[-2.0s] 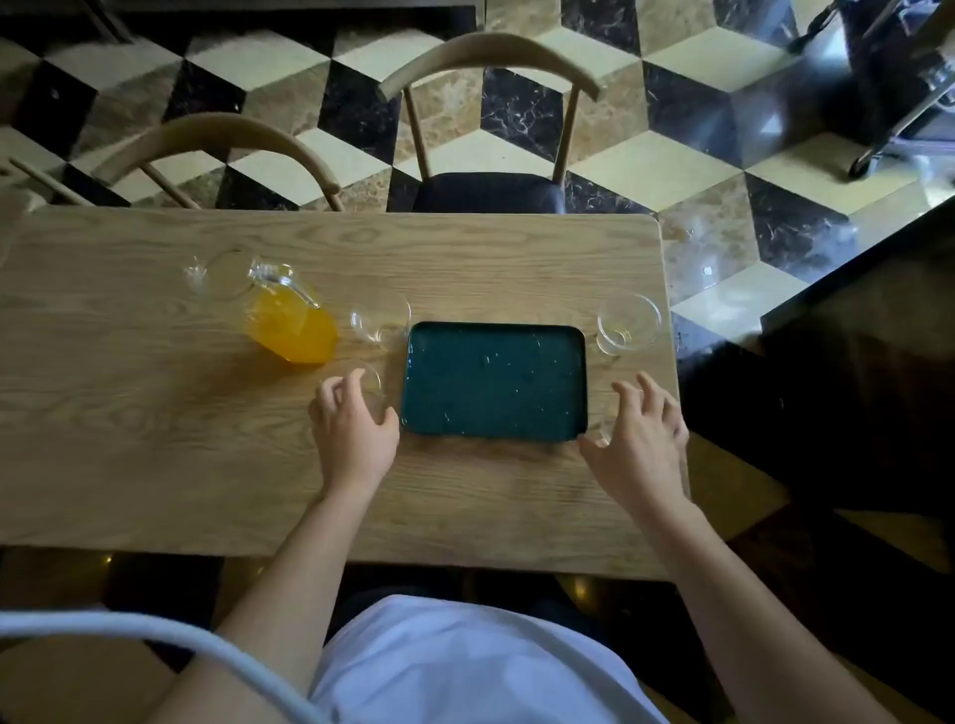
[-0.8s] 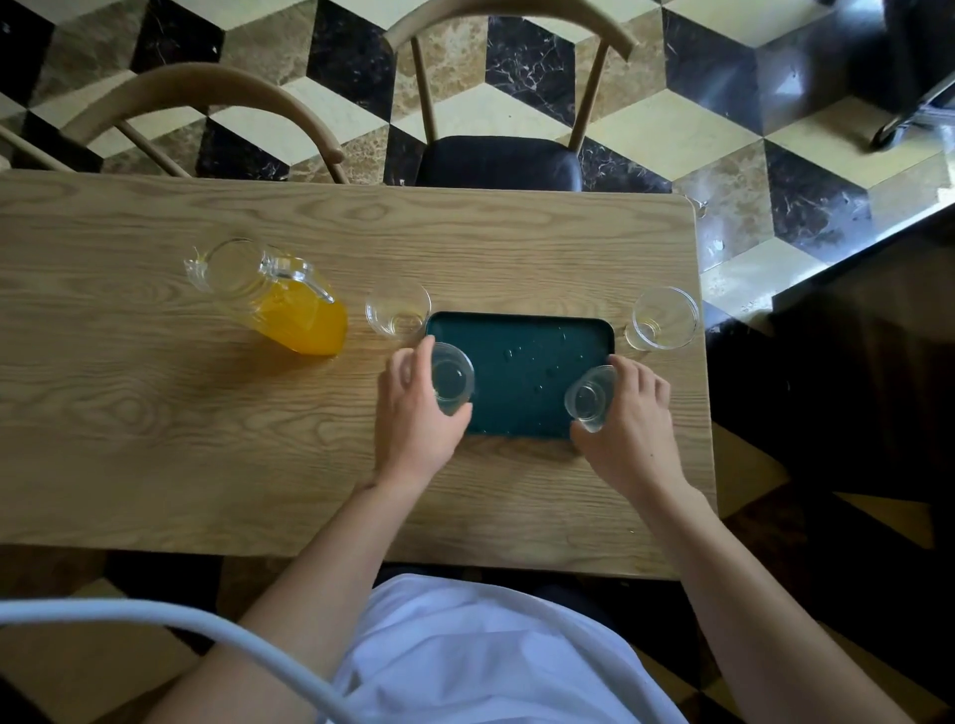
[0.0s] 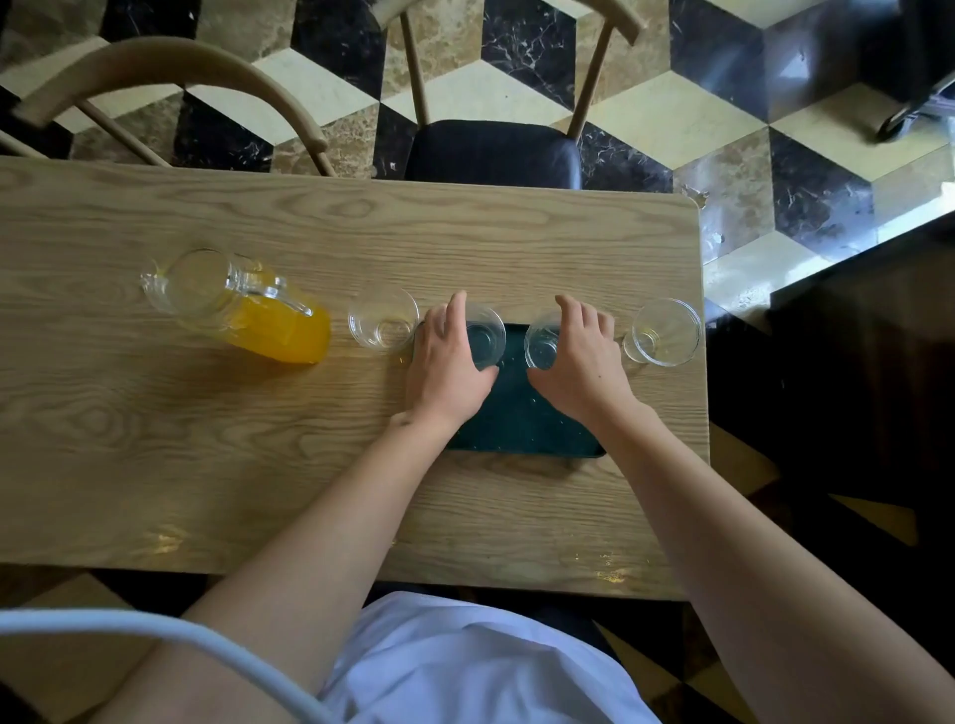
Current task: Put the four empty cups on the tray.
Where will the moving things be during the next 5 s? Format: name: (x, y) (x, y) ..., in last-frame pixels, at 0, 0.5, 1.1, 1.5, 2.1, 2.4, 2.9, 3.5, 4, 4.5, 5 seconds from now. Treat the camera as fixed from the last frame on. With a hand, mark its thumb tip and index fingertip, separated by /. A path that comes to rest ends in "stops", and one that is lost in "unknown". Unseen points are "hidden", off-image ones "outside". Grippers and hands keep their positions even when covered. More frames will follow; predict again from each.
clear plastic cup: (384, 321) (384, 321) (384, 321) (384, 321) (393, 319) (393, 318) (395, 338) (474, 407) (474, 417) (478, 427) (478, 424)
clear plastic cup: (662, 333) (662, 333) (662, 333) (662, 333) (655, 336) (652, 332) (644, 361) (552, 418) (544, 425) (542, 432) (545, 433)
left hand: (496, 369)/(455, 297) (496, 358)/(460, 283) (499, 370)/(463, 279) (412, 351)/(385, 276) (414, 343)/(384, 274) (414, 339)/(384, 269) (428, 362)/(373, 296) (503, 437)/(459, 366) (497, 452)/(462, 375) (496, 465)/(468, 387) (503, 462)/(468, 389)
right hand: (537, 367)/(563, 295) (530, 354)/(553, 283) (522, 352)/(551, 285) (607, 346)/(655, 286) (632, 356)/(673, 288) (633, 355)/(672, 287) (613, 376)/(673, 316) (527, 446)/(571, 374) (520, 452)/(560, 378) (516, 459)/(555, 383) (523, 465)/(560, 389)

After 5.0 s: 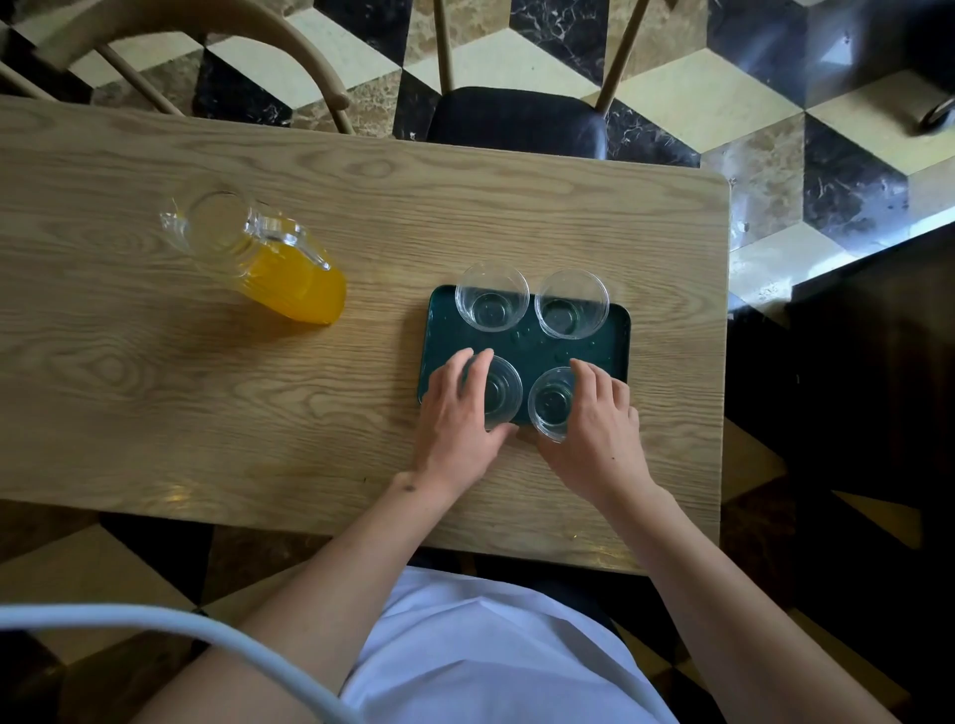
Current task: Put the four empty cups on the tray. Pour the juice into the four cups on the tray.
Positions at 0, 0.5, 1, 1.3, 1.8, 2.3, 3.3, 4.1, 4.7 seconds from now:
ribbed glass pitcher: (267, 258) (267, 258) (267, 258) (267, 258) (276, 256) (276, 235) (713, 494) (633, 532) (635, 527)
left hand: (514, 430)/(482, 355) (521, 426)/(487, 349) (187, 320)/(181, 302) (162, 295)/(215, 279) (166, 267)/(241, 252) (167, 245)/(253, 239) (590, 414)/(654, 405) (537, 456)/(605, 477) (535, 457)/(603, 478)
right hand: (534, 433)/(577, 359) (531, 432)/(577, 354) (362, 312)/(382, 248) (269, 242)/(284, 240) (274, 212)/(262, 247) (247, 169)/(233, 202) (890, 566)/(896, 677) (660, 485)/(664, 520) (622, 439)/(628, 479)

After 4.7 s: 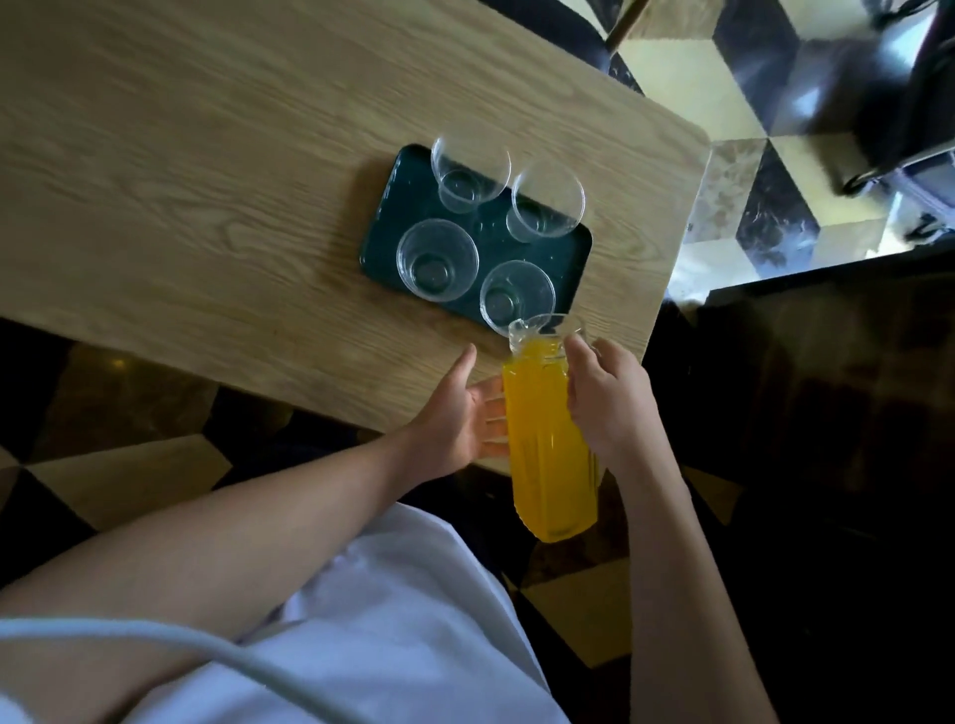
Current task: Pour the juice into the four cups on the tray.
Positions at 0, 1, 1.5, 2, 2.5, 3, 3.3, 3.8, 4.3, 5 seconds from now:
ribbed glass pitcher: (549, 430) (554, 428) (549, 427) (550, 425) (547, 426) (532, 406) (516, 386) (463, 367) (447, 379) (459, 398)
left hand: (472, 346)/(531, 382) (470, 353)/(525, 389) (470, 353)/(520, 386) (474, 351)/(523, 383) (475, 353)/(520, 386) (473, 331)/(513, 363) (456, 313)/(497, 341) (403, 303)/(453, 325) (395, 312)/(446, 335) (405, 331)/(453, 357)
right hand: (572, 328)/(564, 371) (562, 312)/(559, 356) (560, 305)/(558, 347) (555, 299)/(550, 345) (554, 300)/(551, 347) (566, 301)/(555, 351) (563, 308)/(550, 359) (493, 290)/(492, 342) (461, 277)/(479, 334) (466, 286)/(477, 330)

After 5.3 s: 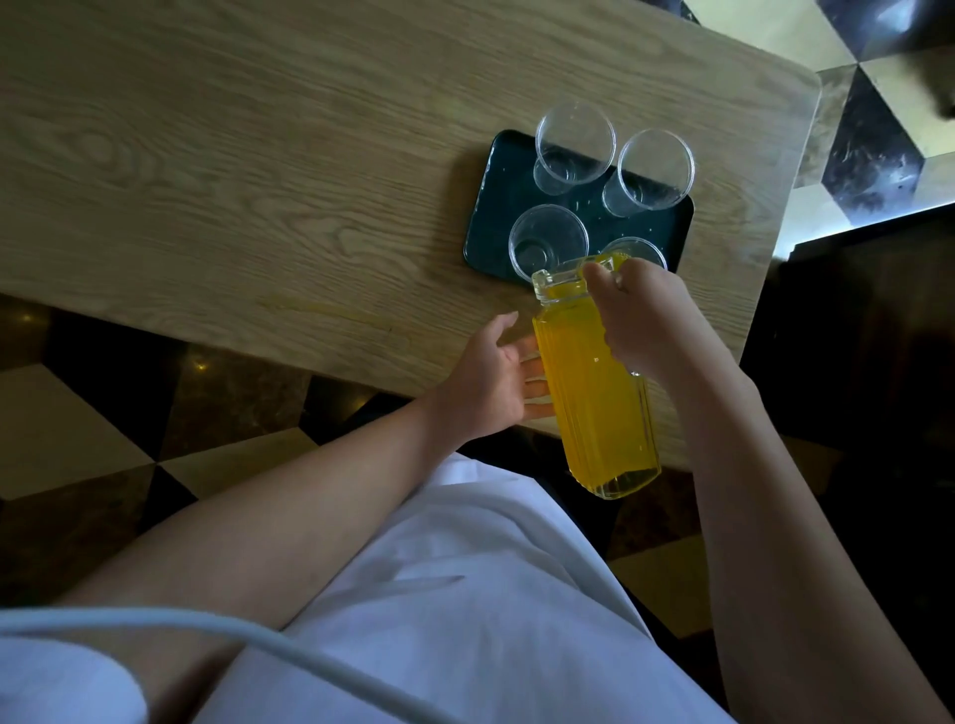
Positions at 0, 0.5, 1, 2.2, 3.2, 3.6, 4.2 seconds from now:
ribbed glass pitcher: (595, 381) (596, 382) (599, 378) (600, 374) (605, 375) (608, 375) (583, 361)
left hand: (516, 318)/(564, 341) (519, 318)/(566, 343) (522, 315)/(566, 338) (523, 313)/(567, 336) (525, 314)/(569, 336) (526, 314)/(571, 336) (510, 295)/(553, 318)
right hand: (594, 266)/(605, 308) (617, 297)/(608, 257) (618, 277)/(601, 251) (603, 267)/(604, 265) (605, 262)/(595, 268) (586, 244)/(600, 289) (588, 241)/(603, 291)

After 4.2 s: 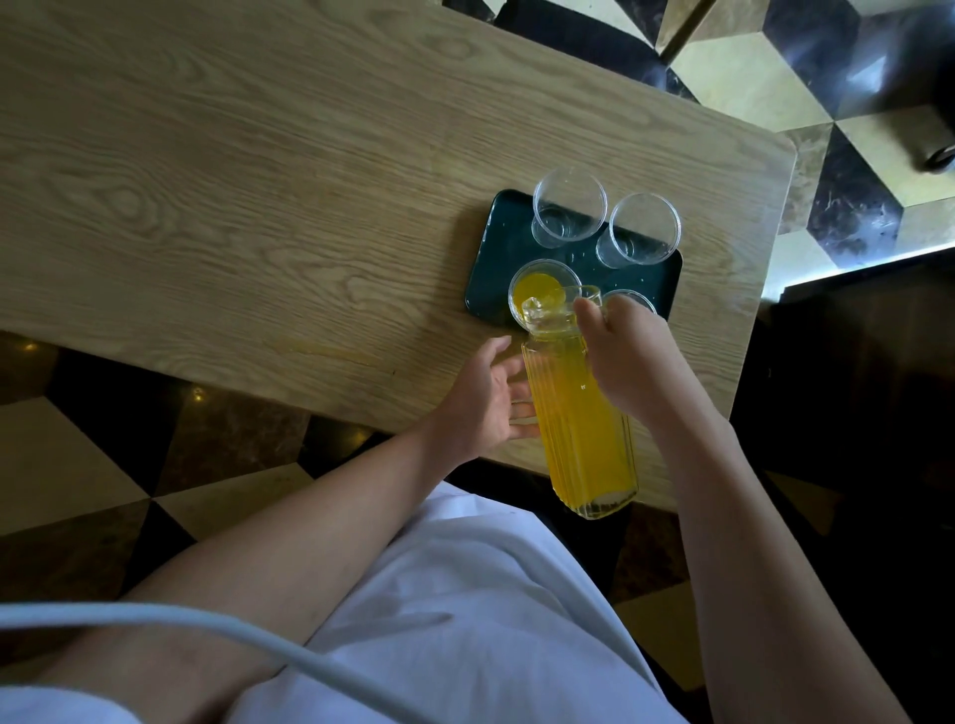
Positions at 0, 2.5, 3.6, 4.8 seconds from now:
ribbed glass pitcher: (579, 408) (638, 310) (655, 316) (631, 311)
left hand: (508, 342)/(550, 364) (554, 257)/(598, 278) (567, 264)/(609, 286) (562, 254)/(569, 282)
right hand: (581, 297)/(597, 343) (636, 187)/(631, 198) (668, 211)/(641, 190) (634, 163)/(650, 205)

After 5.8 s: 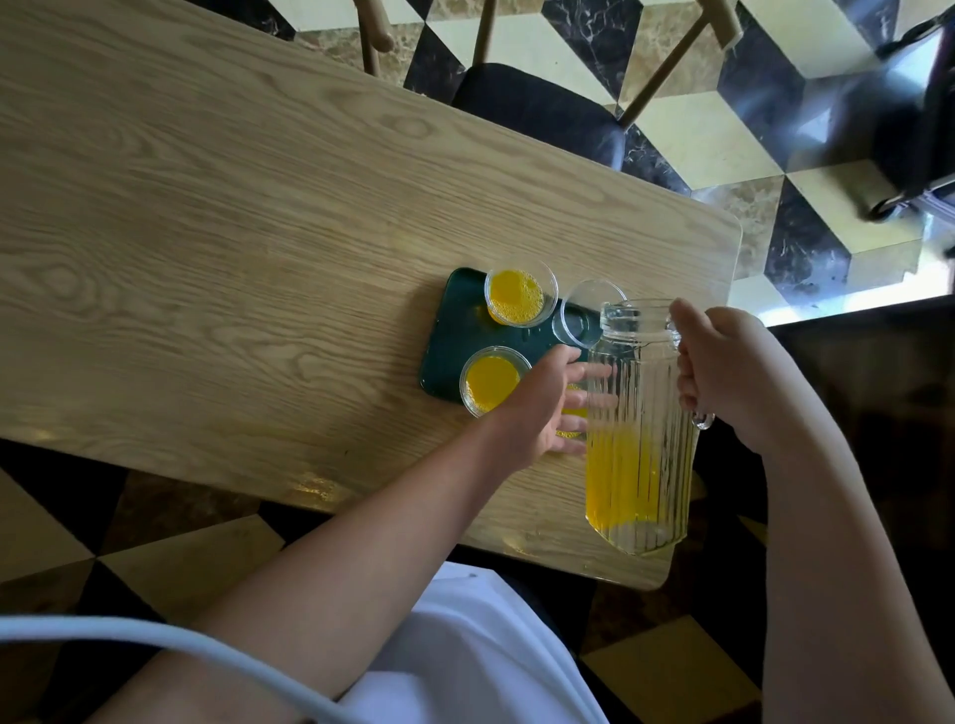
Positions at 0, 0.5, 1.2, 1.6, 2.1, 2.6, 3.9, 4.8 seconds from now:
ribbed glass pitcher: (640, 427) (647, 429) (647, 429) (654, 429) (672, 430) (690, 419) (710, 388) (696, 446)
left hand: (574, 357)/(609, 378) (581, 370)/(602, 383) (581, 368)/(586, 387) (581, 368)/(590, 390) (599, 362)/(615, 398) (597, 358)/(625, 393) (615, 337)/(655, 384) (625, 351)/(655, 386)
right hand: (672, 300)/(682, 352) (659, 299)/(671, 335) (645, 294)/(656, 337) (642, 290)/(657, 326) (657, 304)/(661, 320) (642, 280)/(661, 302) (629, 266)/(640, 275) (736, 296)/(757, 343)

